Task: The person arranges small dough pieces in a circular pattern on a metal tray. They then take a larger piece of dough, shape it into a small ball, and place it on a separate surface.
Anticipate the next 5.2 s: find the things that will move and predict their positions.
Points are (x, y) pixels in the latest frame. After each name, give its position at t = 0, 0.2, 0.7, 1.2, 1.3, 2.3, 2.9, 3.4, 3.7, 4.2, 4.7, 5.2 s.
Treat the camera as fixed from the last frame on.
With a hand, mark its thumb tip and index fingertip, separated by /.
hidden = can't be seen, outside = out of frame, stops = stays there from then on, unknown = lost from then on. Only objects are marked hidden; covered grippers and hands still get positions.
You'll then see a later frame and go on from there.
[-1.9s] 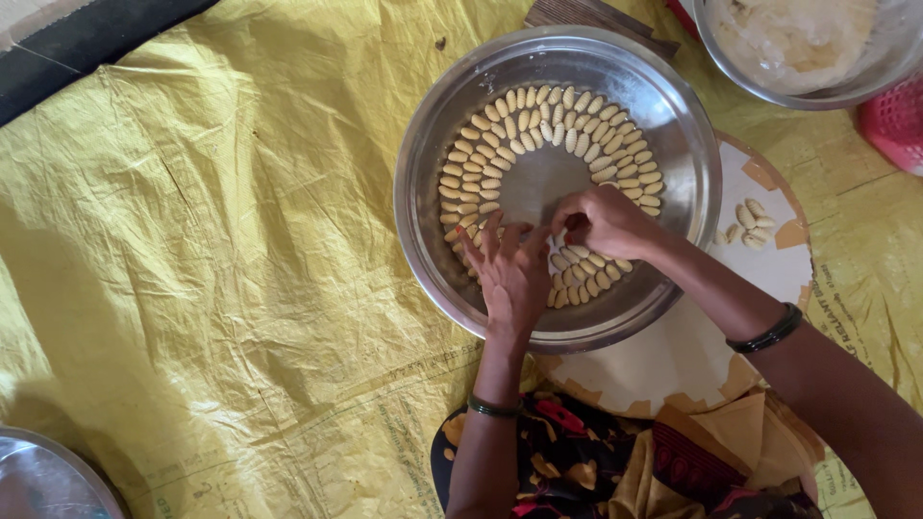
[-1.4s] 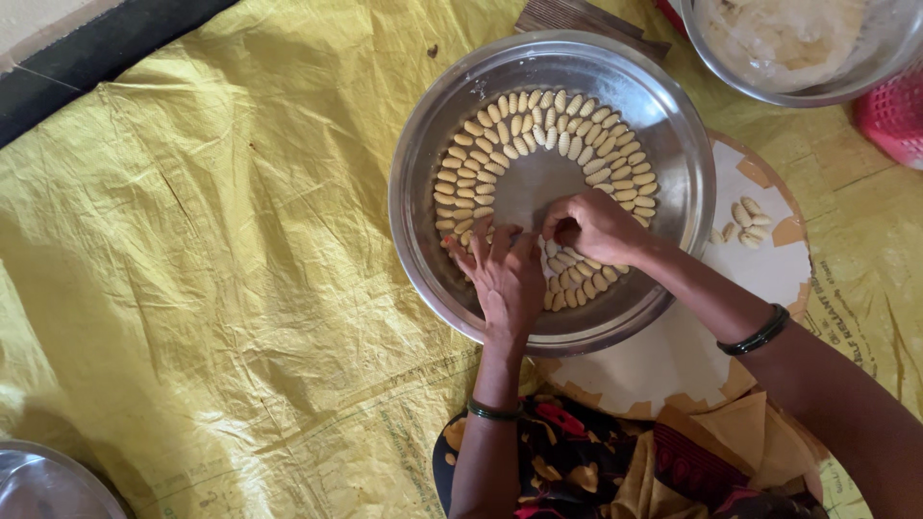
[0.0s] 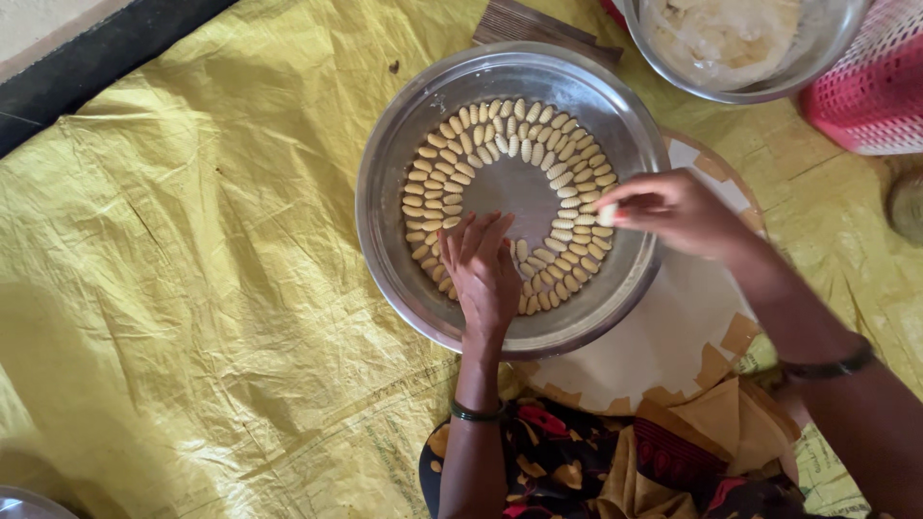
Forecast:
small ridged dough piece: (607, 215) (539, 232) (531, 235) hidden hidden hidden hidden hidden hidden hidden hidden hidden
small ridged dough piece: hidden hidden hidden hidden hidden (689, 194) (554, 221) (549, 211) (547, 206) hidden hidden hidden
left hand: (498, 242)/(506, 219) (499, 245)/(503, 223) (501, 250)/(505, 221) (513, 251)/(514, 233) (523, 255)/(520, 231) (531, 247)/(527, 218) (496, 245)/(499, 217) stops
right hand: (615, 216)/(602, 207) (543, 230)/(528, 225) (538, 232)/(526, 226) (540, 231)/(530, 222) (593, 198)/(587, 190) (689, 199)/(684, 179) (543, 226)/(541, 218) (529, 224)/(521, 223) (557, 203)/(532, 201) (543, 202)/(534, 200) (561, 206)/(530, 206) (554, 211)/(532, 209)

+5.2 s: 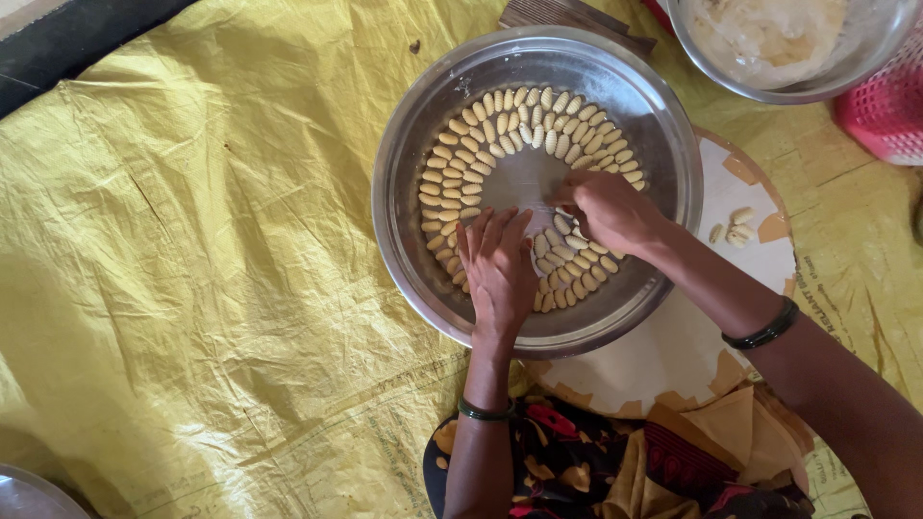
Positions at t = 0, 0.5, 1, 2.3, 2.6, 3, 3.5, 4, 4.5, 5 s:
handful of small ridged dough pieces: (736, 228) (736, 228) (736, 228) (720, 246) (733, 236) (545, 238) (501, 239) (495, 237) (500, 238) (508, 233)
left hand: (523, 243)/(524, 213) (523, 244)/(527, 213) (524, 244)/(527, 213) (543, 232)/(546, 210) (528, 229)/(524, 200) (521, 217)/(552, 198) (482, 226)/(497, 204) (479, 226)/(491, 205) (483, 229)/(495, 204) (484, 225)/(503, 196)
right hand: (580, 208)/(557, 204) (569, 211)/(548, 207) (565, 216)/(552, 211) (703, 260)/(710, 239) (717, 251)/(720, 227) (556, 242)/(542, 223) (563, 198)/(546, 195) (540, 192)/(537, 199) (548, 193)/(552, 214) (534, 221)/(518, 209)

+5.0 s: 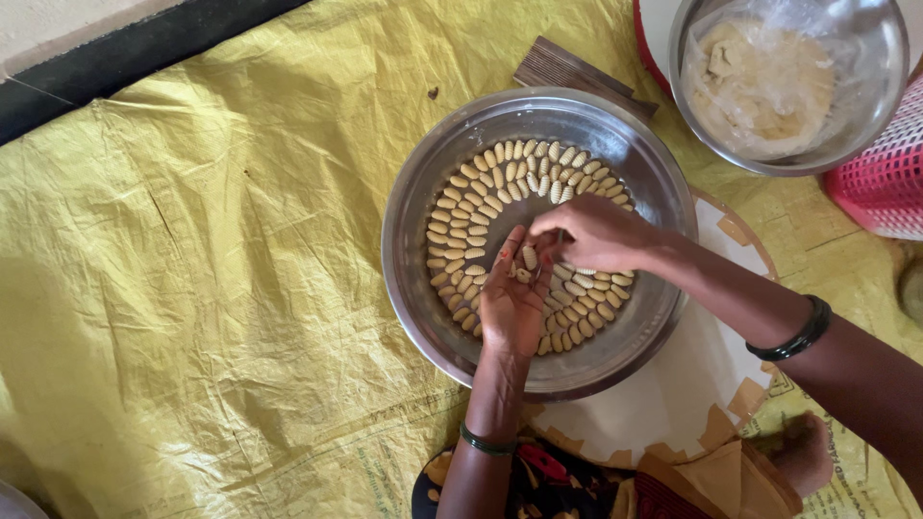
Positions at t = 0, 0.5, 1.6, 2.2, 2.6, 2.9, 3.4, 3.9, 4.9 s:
handful of small ridged dough pieces: (525, 265) (524, 270) (510, 276) (514, 270) (512, 255) (501, 259) (505, 261) (517, 262) hidden
left hand: (501, 257)/(520, 230) (505, 255)/(530, 229) (493, 258)/(508, 235) (493, 257)/(510, 232) (494, 253)/(515, 228) (484, 256)/(502, 232) (489, 255)/(505, 232) (497, 256)/(510, 228) (492, 251)/(501, 223)
right hand: (550, 254)/(534, 243) (548, 256)/(530, 242) (557, 225)/(565, 233) (565, 225)/(564, 231) (530, 260)/(527, 246) (559, 211)/(549, 208) (563, 204)/(568, 213) (567, 201)/(562, 206) (562, 194)/(552, 197)

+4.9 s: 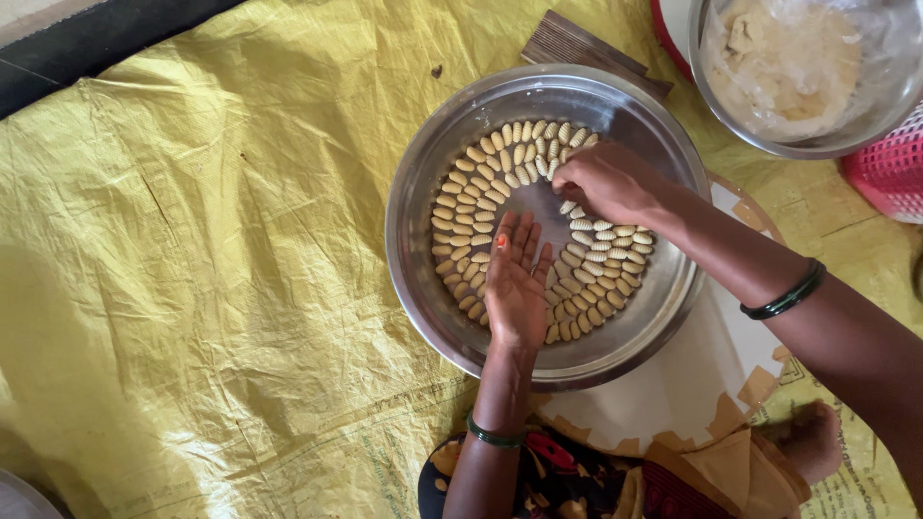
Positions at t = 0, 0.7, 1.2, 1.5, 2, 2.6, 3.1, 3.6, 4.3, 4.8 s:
large steel tray with rings of dough pieces: (548, 226) (548, 226) (548, 226) (548, 226) (548, 226) (548, 226) (548, 226) (548, 226) (570, 187) (443, 173)
left hand: (501, 242)/(510, 213) (506, 245)/(512, 215) (506, 247)/(512, 217) (507, 246)/(513, 216) (508, 245)/(514, 216) (519, 244)/(522, 217) (519, 242)/(520, 217) (525, 254)/(489, 220) (479, 287)/(487, 306) (427, 277)/(435, 289)
right hand: (573, 183)/(563, 187) (556, 188)/(556, 180) (574, 192)/(565, 189) (578, 190)/(554, 190) (583, 188)/(553, 190) (585, 187)/(568, 195) (611, 208)/(591, 210) (634, 211)/(620, 204) (740, 206)/(757, 188) (720, 227)/(734, 206)

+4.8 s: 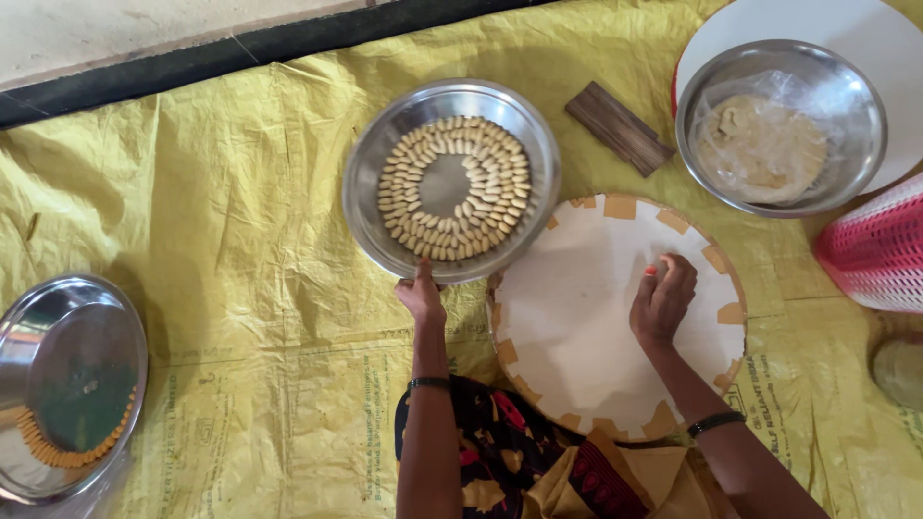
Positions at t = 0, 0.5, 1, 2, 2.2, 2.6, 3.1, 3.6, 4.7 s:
steel bowl with dough on plastic: (780, 128) (780, 128) (780, 128) (756, 159) (723, 215) (680, 304) (706, 307) stops
lump of dough: hidden hidden hidden hidden hidden (636, 306) (638, 313) (677, 299) (717, 286)
left hand: (426, 262)/(430, 272) (517, 287)/(467, 279) (590, 330)/(563, 290) (593, 331)/(567, 292) (589, 329)/(566, 291) (571, 323)/(562, 294) (575, 321)/(565, 292) (603, 291)/(594, 269) (723, 283)/(728, 258)
right hand: (650, 270)/(663, 255) (640, 273)/(653, 261) (701, 330)/(692, 321) (757, 221)/(777, 216) (756, 279)/(763, 273) (757, 330)/(764, 317) (652, 324)/(647, 305) (685, 310)/(677, 292) (715, 310)/(736, 267)

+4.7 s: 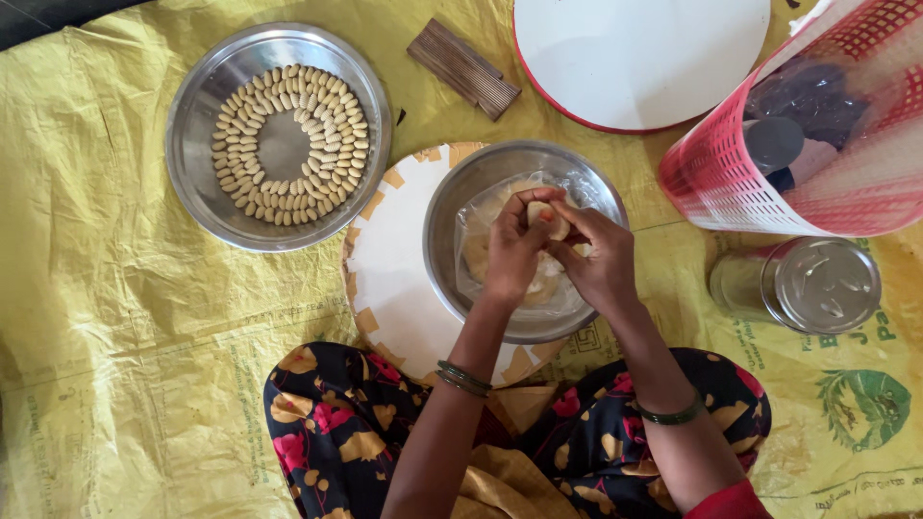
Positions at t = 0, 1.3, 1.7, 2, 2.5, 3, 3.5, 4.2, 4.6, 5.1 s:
lump of dough: (547, 221) (527, 221) (538, 216) (517, 206) stops
small ball of dough: hidden hidden (573, 209) (563, 213) (555, 208) (557, 218) (546, 213) (542, 205) (526, 201) (538, 207)
left hand: (550, 216)/(553, 192) (542, 221)/(533, 210) (555, 216)/(541, 211) (517, 205)/(522, 194) (493, 211)/(496, 192) (404, 224)/(411, 212) (453, 248)/(434, 226) stops
right hand: (543, 244)/(552, 198) (559, 222)/(551, 207) (576, 199)/(578, 209) (566, 205)/(558, 204) (567, 204)/(550, 198) (552, 210)/(549, 206) (550, 204)/(542, 203) (538, 204)/(531, 195) (535, 202)/(521, 191) (536, 210)/(532, 200)

